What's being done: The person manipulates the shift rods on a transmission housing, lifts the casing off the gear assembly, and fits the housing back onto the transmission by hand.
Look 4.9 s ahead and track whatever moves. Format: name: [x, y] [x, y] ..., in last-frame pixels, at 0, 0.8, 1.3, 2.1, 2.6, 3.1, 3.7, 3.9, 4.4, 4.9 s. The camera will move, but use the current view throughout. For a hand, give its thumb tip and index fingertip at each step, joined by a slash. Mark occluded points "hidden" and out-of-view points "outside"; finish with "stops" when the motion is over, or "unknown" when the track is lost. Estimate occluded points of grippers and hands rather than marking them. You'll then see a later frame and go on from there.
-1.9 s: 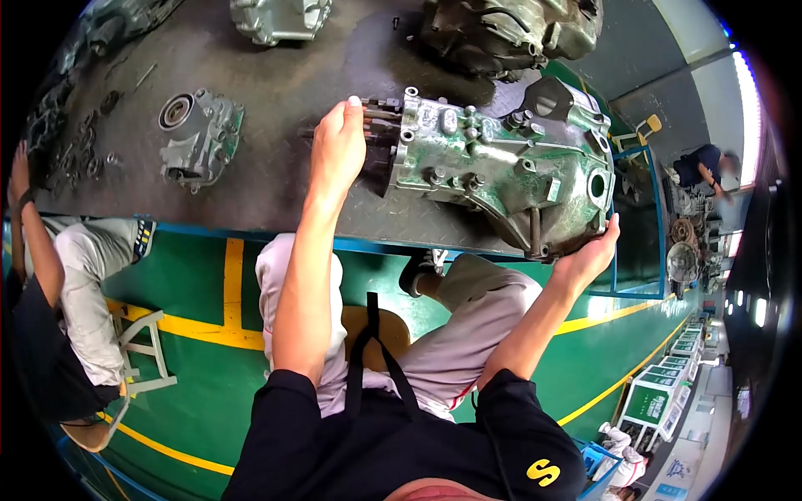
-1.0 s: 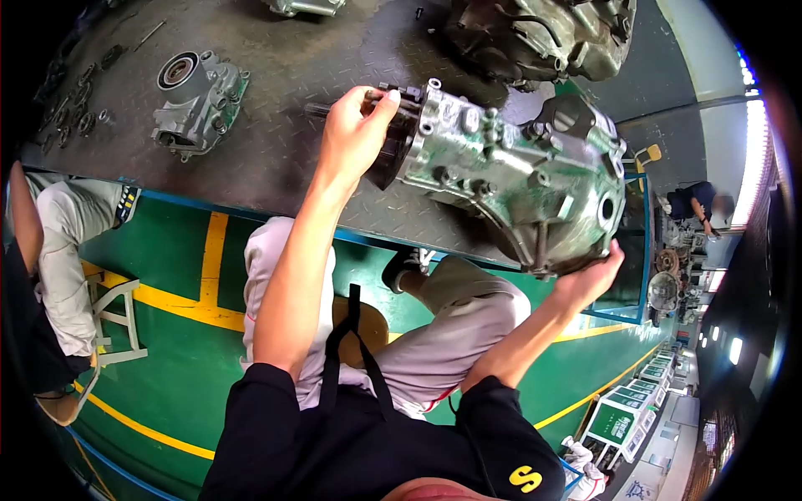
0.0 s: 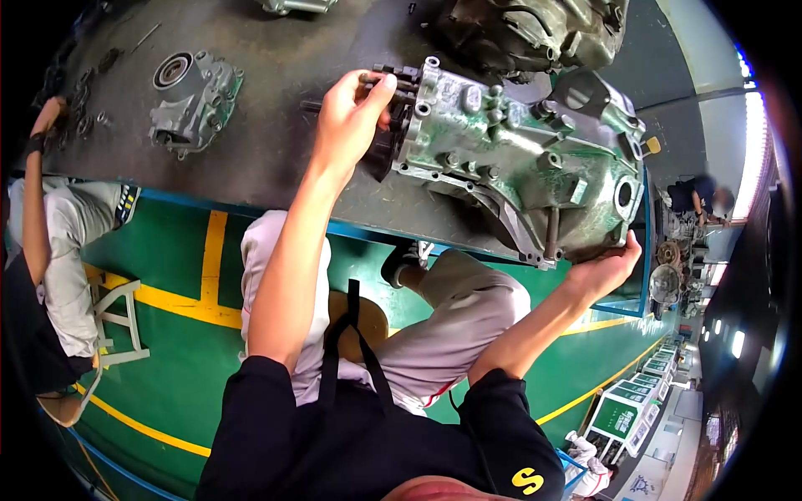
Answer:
green-stained metal transmission housing half with shift rods: [521, 153] [548, 121] [539, 131] [534, 111] [535, 115] [545, 122] [536, 127] [538, 124] [544, 122] [534, 119]
left hand: [391, 81]/[392, 86] [338, 60]/[353, 58] [408, 35]/[397, 52] [406, 50]/[404, 70] [405, 44]/[391, 55] [403, 42]/[391, 58] [375, 33]/[380, 52] [376, 27]/[383, 51] [397, 50]/[398, 64] [350, 66]/[365, 63]
right hand: [632, 233]/[622, 216] [695, 215]/[687, 206] [651, 192]/[641, 180] [669, 156]/[637, 147] [653, 182]/[645, 185] [643, 193]/[633, 184] [626, 188]/[613, 176] [630, 191]/[617, 178] [651, 199]/[634, 197] [658, 191]/[638, 184]

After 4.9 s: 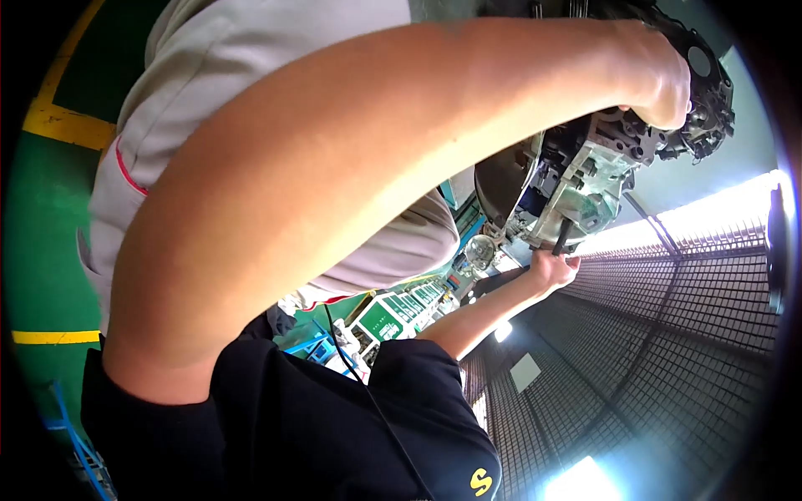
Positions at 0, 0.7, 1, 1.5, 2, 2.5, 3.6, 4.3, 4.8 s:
green-stained metal transmission housing half with shift rods: [594, 182] [592, 186] [590, 187] [592, 186] [591, 187] [592, 190] [599, 193] [587, 207] [591, 193]
left hand: [662, 111]/[644, 89] [658, 108]/[642, 82] [656, 94]/[637, 75] [664, 94]/[631, 84] [670, 95]/[638, 82] [673, 99]/[643, 87] [662, 82]/[624, 59] [652, 117]/[650, 88] [657, 131]/[673, 60]
right hand: [581, 256]/[569, 233] [582, 260]/[576, 240] [585, 258]/[579, 237] [584, 254]/[572, 229] [577, 253]/[573, 232] [574, 251]/[571, 228] [579, 259]/[579, 243] [566, 256]/[558, 245] [565, 278]/[566, 268]

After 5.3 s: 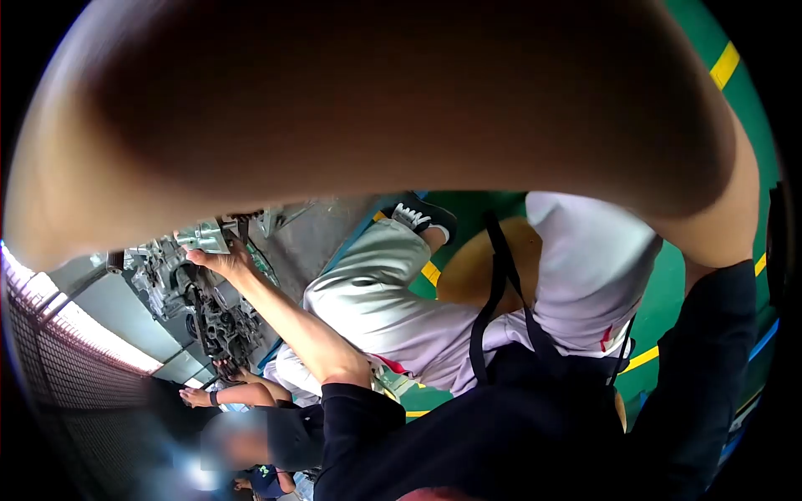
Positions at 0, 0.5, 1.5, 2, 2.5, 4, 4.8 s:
green-stained metal transmission housing half with shift rods: [194, 232] [146, 26] [106, 10] [177, 227] [176, 219] [142, 184] [154, 198]
right hand: [85, 182]/[100, 148] [128, 187]/[120, 163] [113, 188]/[116, 140] [124, 208]/[125, 165] [125, 209]/[130, 170] [133, 146]/[152, 119] [133, 158]/[157, 135]

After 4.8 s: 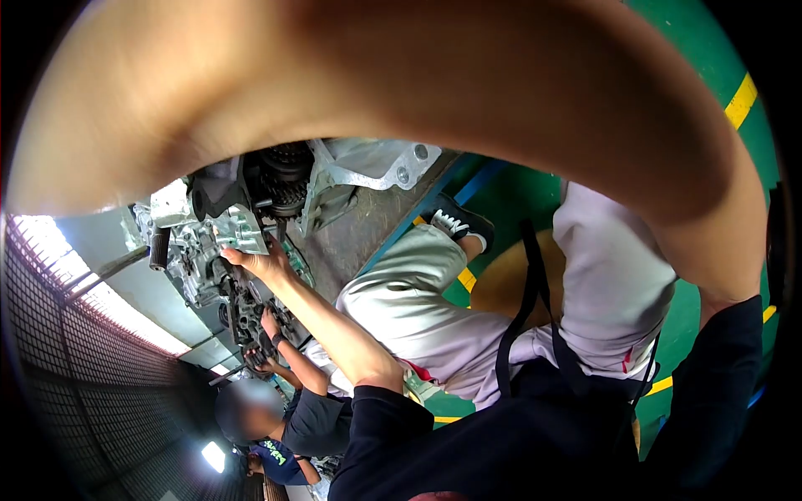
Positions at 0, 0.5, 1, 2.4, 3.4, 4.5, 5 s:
green-stained metal transmission housing half with shift rods: [194, 198] [196, 200] [187, 229] [179, 236] [177, 182] [191, 194] [207, 186]
left hand: [219, 259]/[222, 217] [220, 260]/[221, 217] [296, 261]/[273, 241] [346, 206]/[297, 183] [203, 237]/[210, 214] [226, 233]/[231, 215] [236, 234]/[240, 217]
right hand: [176, 173]/[198, 150] [166, 184]/[191, 164] [143, 189]/[167, 174] [96, 149]/[125, 169] [70, 214]/[95, 203] [59, 136]/[75, 116] [59, 111]/[79, 78]

